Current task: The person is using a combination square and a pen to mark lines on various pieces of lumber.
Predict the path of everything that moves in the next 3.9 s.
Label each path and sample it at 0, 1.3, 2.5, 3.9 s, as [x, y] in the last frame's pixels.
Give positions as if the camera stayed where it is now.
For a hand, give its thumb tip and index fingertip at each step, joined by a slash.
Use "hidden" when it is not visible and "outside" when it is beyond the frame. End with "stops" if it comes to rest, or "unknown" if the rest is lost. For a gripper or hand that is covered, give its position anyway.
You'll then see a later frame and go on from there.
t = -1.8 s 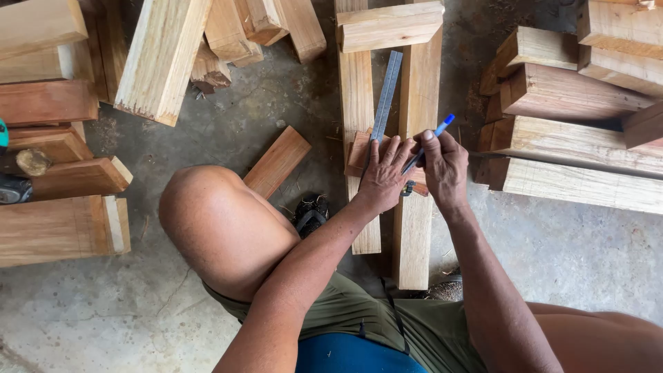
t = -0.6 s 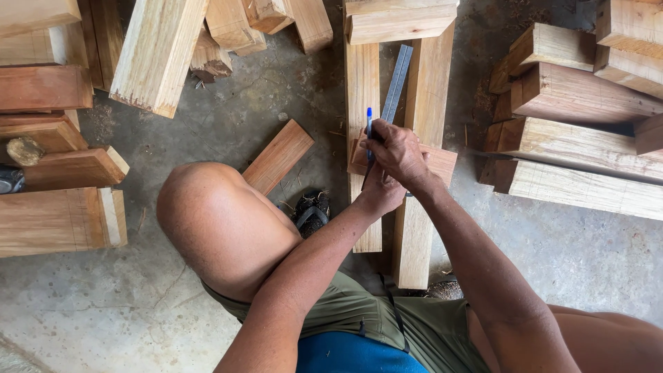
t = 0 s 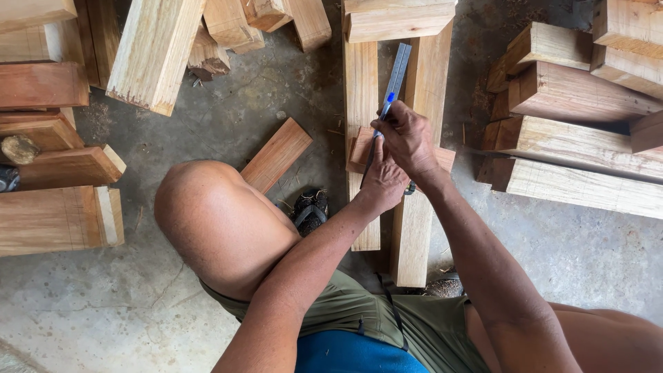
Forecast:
combination square: [387, 108] [390, 102] [300, 93] [300, 99]
blue pen: [383, 114] [375, 116] [416, 142] [399, 153]
short pinkish wood block: [402, 156] [402, 162] [392, 155] [389, 159]
left hand: [402, 184]/[415, 156] [406, 184]/[420, 159] [321, 113]/[303, 84] [335, 131]/[316, 98]
right hand: [374, 123]/[389, 124] [371, 120]/[374, 111] [406, 175]/[423, 131] [398, 183]/[405, 140]

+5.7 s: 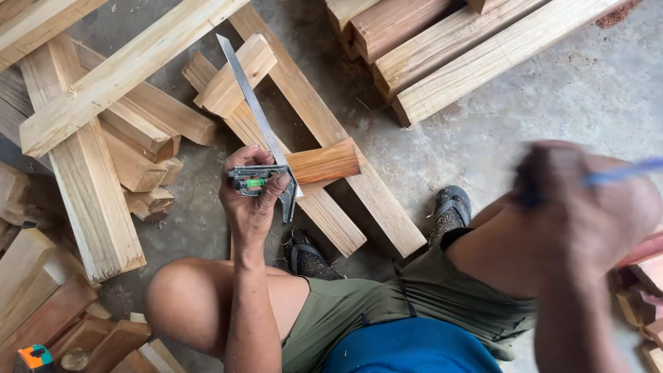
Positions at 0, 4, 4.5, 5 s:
combination square: [267, 140] [308, 159] [252, 159] [275, 147]
blue pen: [616, 174] [654, 294] [407, 179] [405, 148]
flat pinkish-brown wood block: hidden outside [335, 152] [334, 141]
left hand: [286, 179]/[257, 151] [286, 118]/[297, 118] [289, 150]/[304, 120] [303, 141]/[316, 134]
right hand: [559, 170]/[534, 171] outside/[655, 261] [405, 154]/[366, 192] [384, 141]/[373, 138]

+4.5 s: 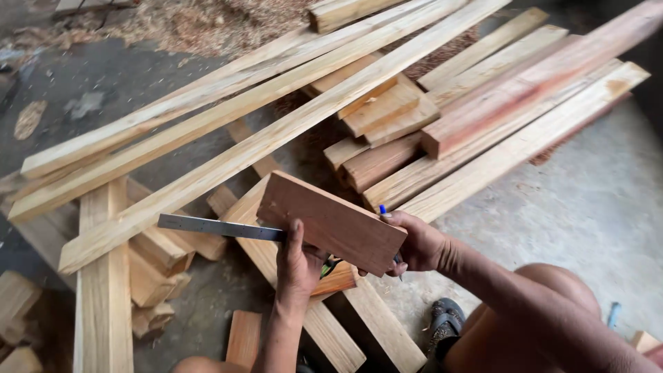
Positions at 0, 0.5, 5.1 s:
combination square: [264, 234] [278, 226] hidden
blue pen: [391, 238] [385, 215] [562, 350]
flat pinkish-brown wood block: [331, 223] [333, 216] [580, 290]
left hand: [296, 223]/[304, 201] [303, 218]/[311, 213] unknown
right hand: [386, 219]/[360, 254] [369, 210]/[359, 210] [568, 336]/[567, 333]

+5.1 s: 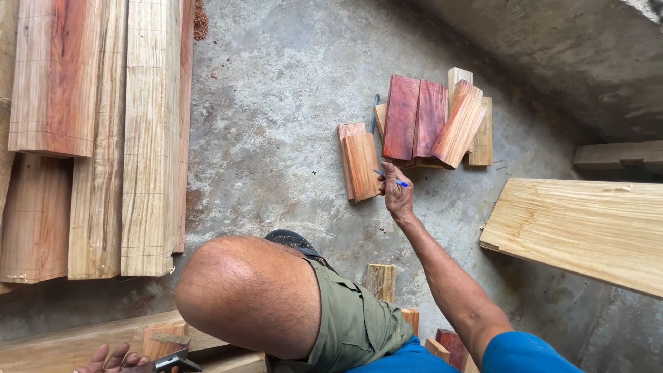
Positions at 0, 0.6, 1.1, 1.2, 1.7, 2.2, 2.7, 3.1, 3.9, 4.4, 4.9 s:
combination square: hidden [164, 369] [140, 370] outside outside outside outside outside outside outside outside
blue pen: [392, 178] [396, 185] [384, 188] [386, 189] [305, 239] outside [168, 363] outside outside outside outside
orange-tan wood block: [364, 166] [364, 166] [362, 167] [364, 164] [319, 173] outside outside outside outside outside outside
right hand: [383, 168]/[384, 159] [387, 170]/[385, 166] [352, 195]/[385, 170] [356, 192]/[384, 172] [363, 189]/[318, 187] outside outside/[122, 355] outside outside outside outside

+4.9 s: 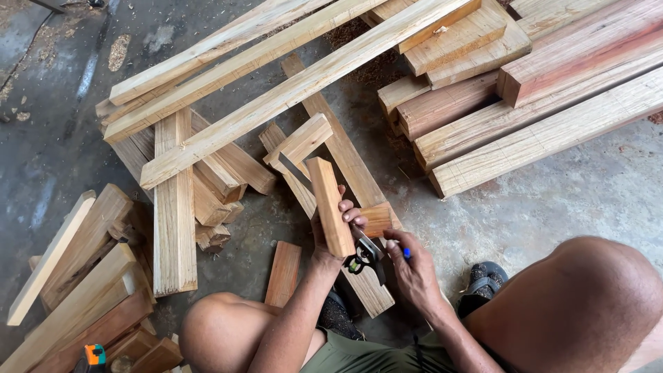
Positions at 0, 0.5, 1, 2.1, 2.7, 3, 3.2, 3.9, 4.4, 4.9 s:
combination square: [354, 236] [362, 237] [404, 209] [432, 186] [370, 212] [364, 206] [364, 203] stops
blue pen: [404, 252] [395, 268] [445, 243] [468, 241] [406, 254] [404, 243] stops
orange-tan wood block: [330, 207] [325, 215] [345, 226] [356, 220] [357, 216] [360, 217] [361, 216] stops
left hand: [324, 198]/[340, 191] [319, 196]/[348, 182] [346, 217]/[372, 225] [351, 227]/[355, 230] [361, 236]/[355, 202] [364, 230]/[358, 202] [371, 230]/[362, 199] [369, 226]/[373, 209] stops
right hand: [388, 245]/[384, 235] [382, 257]/[382, 243] [434, 226]/[432, 219] [453, 224]/[449, 211] [395, 239]/[389, 232] [391, 233]/[386, 227] [390, 233]/[385, 227] [387, 233]/[384, 221] stops

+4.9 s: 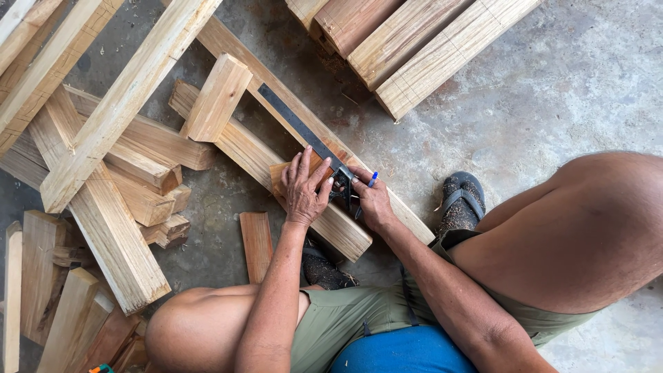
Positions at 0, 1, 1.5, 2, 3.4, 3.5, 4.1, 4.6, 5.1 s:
blue pen: [370, 186] [378, 179] [343, 152] [344, 152] [371, 153] [372, 173] [365, 179] stops
left hand: [330, 180]/[329, 159] [331, 182]/[330, 162] [335, 191]/[334, 173] [336, 189]/[334, 171] [330, 181]/[332, 164] [329, 180]/[331, 162] [334, 176]/[337, 161] stops
right hand: [353, 180]/[346, 168] [368, 169]/[362, 166] [336, 153]/[336, 146] [336, 158]/[331, 148] [358, 162]/[371, 172] [356, 163]/[356, 170] [351, 169]/[345, 166] stops

